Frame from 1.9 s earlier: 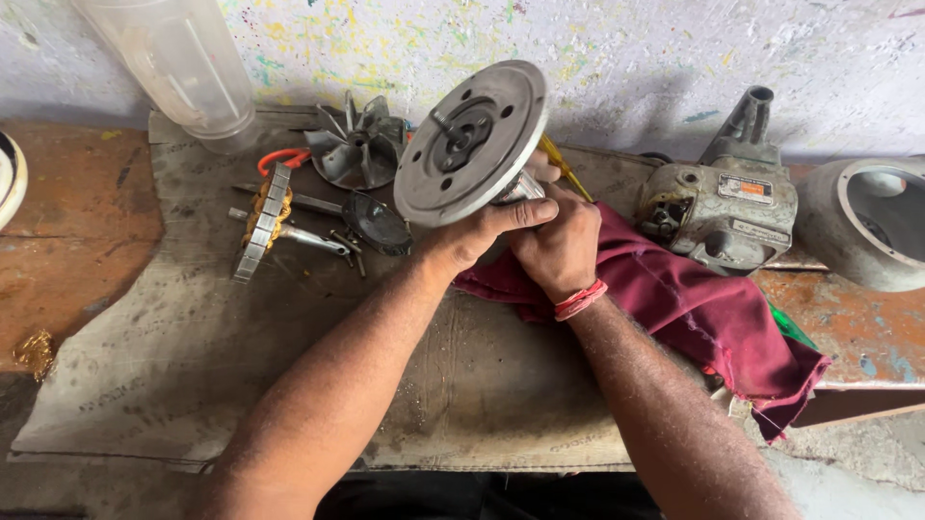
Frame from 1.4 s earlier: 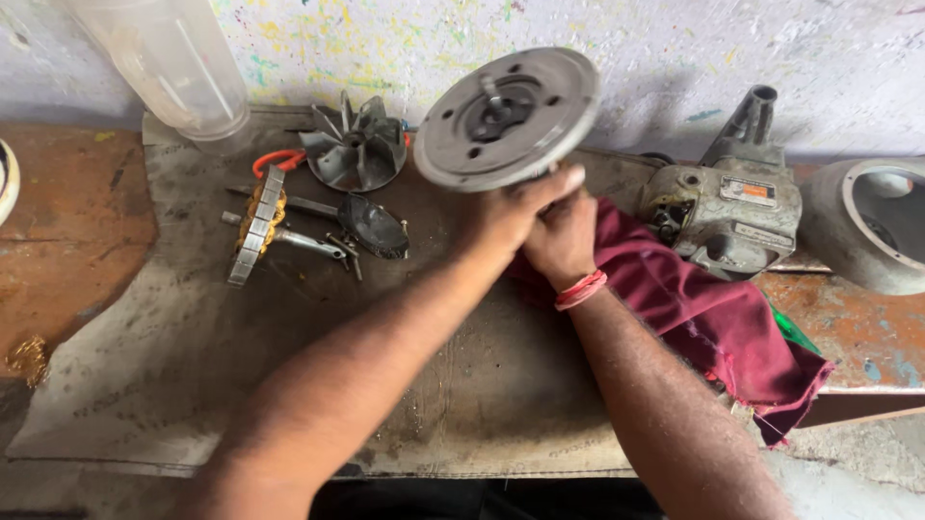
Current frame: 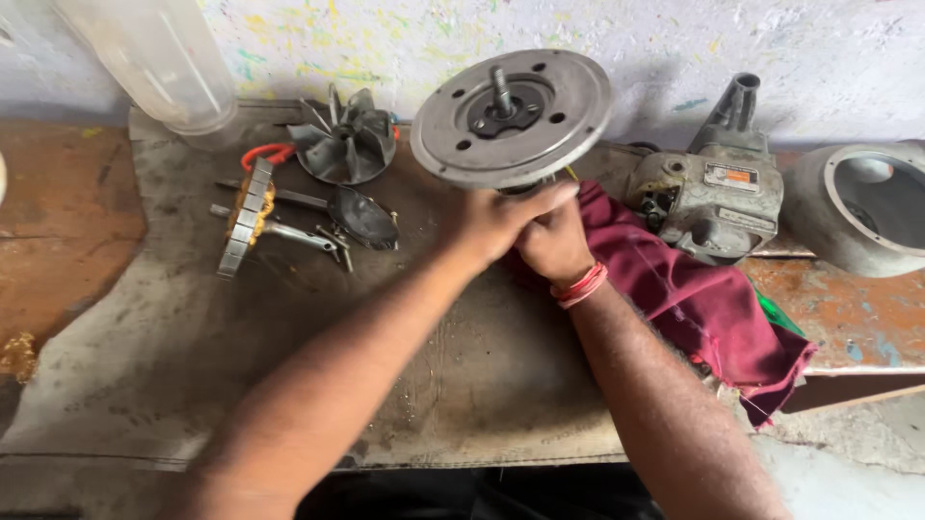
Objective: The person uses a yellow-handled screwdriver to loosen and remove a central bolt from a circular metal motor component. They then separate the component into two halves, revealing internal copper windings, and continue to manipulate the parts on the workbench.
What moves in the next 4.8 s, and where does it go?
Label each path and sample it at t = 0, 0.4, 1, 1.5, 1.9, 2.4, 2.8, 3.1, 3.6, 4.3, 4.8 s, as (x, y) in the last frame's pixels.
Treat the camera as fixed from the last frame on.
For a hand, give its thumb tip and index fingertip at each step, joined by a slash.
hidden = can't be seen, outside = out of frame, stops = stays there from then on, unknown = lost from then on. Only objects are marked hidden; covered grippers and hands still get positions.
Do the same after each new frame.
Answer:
motor armature with round metal end plate: (517, 142) (508, 144) (515, 147) (517, 160) (522, 146) (493, 141) (452, 151) (440, 150) (443, 158) (450, 156) (457, 155)
reddish-brown sandpaper strip: hidden hidden hidden hidden hidden hidden (577, 183) (592, 157) (581, 167) (586, 155) (576, 175)
left hand: (579, 198)/(563, 156) (566, 170)/(542, 149) (567, 184)/(553, 159) (525, 219)/(551, 174) (576, 203)/(562, 166) (563, 149)/(530, 165) (496, 136)/(501, 150) (486, 133)/(488, 141) (480, 131)/(484, 144) (492, 137)/(493, 156) (500, 143)/(495, 174)
right hand: (508, 226)/(508, 190) (503, 217)/(510, 204) (498, 225)/(498, 202) (493, 263)/(498, 242) (517, 232)/(513, 215) (523, 195)/(543, 189) (536, 187)/(564, 166) (577, 163)/(585, 147) (571, 196)/(579, 142) (579, 183)/(585, 132) (580, 163)/(568, 153)

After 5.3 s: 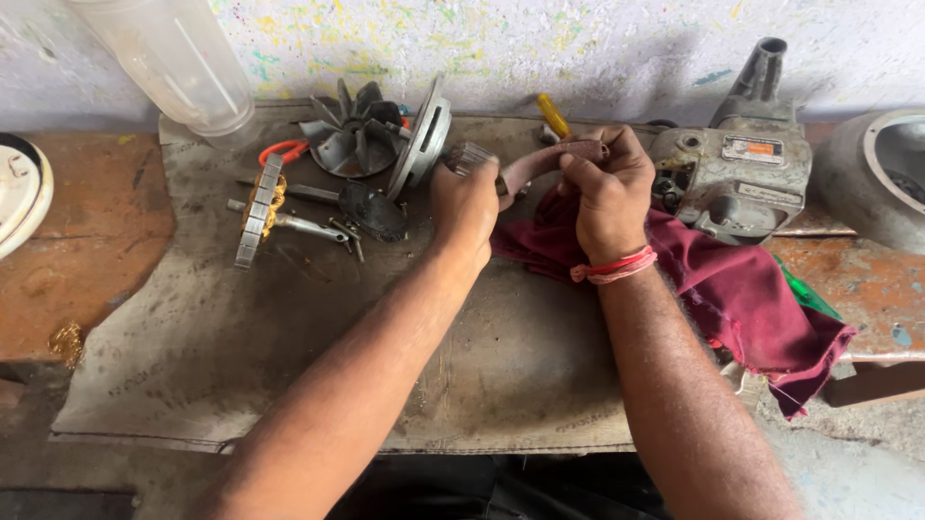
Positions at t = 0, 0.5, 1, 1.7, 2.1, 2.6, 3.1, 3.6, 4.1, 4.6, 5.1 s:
motor armature with round metal end plate: (438, 147) (432, 138) (432, 138) (424, 128) (439, 89) (431, 94) (431, 104) stops
reddish-brown sandpaper strip: (546, 159) (526, 146) (514, 164) (570, 165) (528, 171) (523, 164) hidden hidden hidden hidden hidden
left hand: (492, 158)/(482, 156) (516, 150)/(514, 119) (505, 169)/(512, 146) (488, 163)/(483, 148) (463, 170)/(462, 151) (470, 166)/(468, 148) (471, 166)/(467, 147) (474, 172)/(472, 157) (485, 155)/(479, 141) (488, 161)/(478, 145) (483, 168)/(465, 158)
right hand: (569, 155)/(585, 140) (558, 164)/(572, 158) (529, 172)/(543, 154) (547, 151)/(549, 138) (522, 179)/(530, 154) (513, 169)/(524, 162) (518, 159)/(522, 155) (524, 149)/(525, 146) (520, 146)/(524, 148) (521, 159)/(523, 155) (524, 166)/(523, 160)

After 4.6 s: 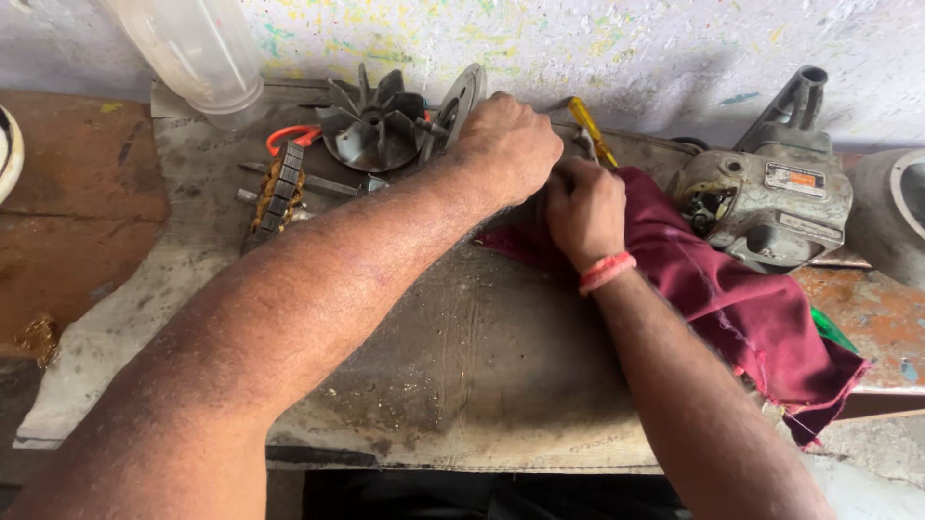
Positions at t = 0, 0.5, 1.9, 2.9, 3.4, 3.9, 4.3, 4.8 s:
left hand: (518, 176)/(509, 158) (512, 182)/(494, 170) (520, 177)/(509, 169) (516, 179)/(508, 169) (515, 183)/(508, 169) (520, 179)/(513, 171) (523, 179)/(517, 165) (525, 175)/(521, 165)

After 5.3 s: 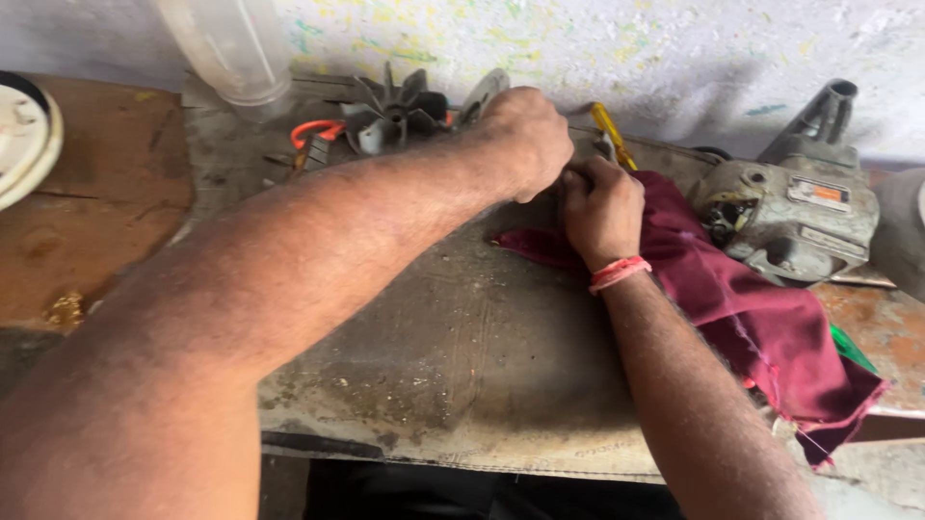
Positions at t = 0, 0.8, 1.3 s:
left hand: (518, 194)/(520, 163) (532, 180)/(530, 160) (522, 185)/(518, 159)

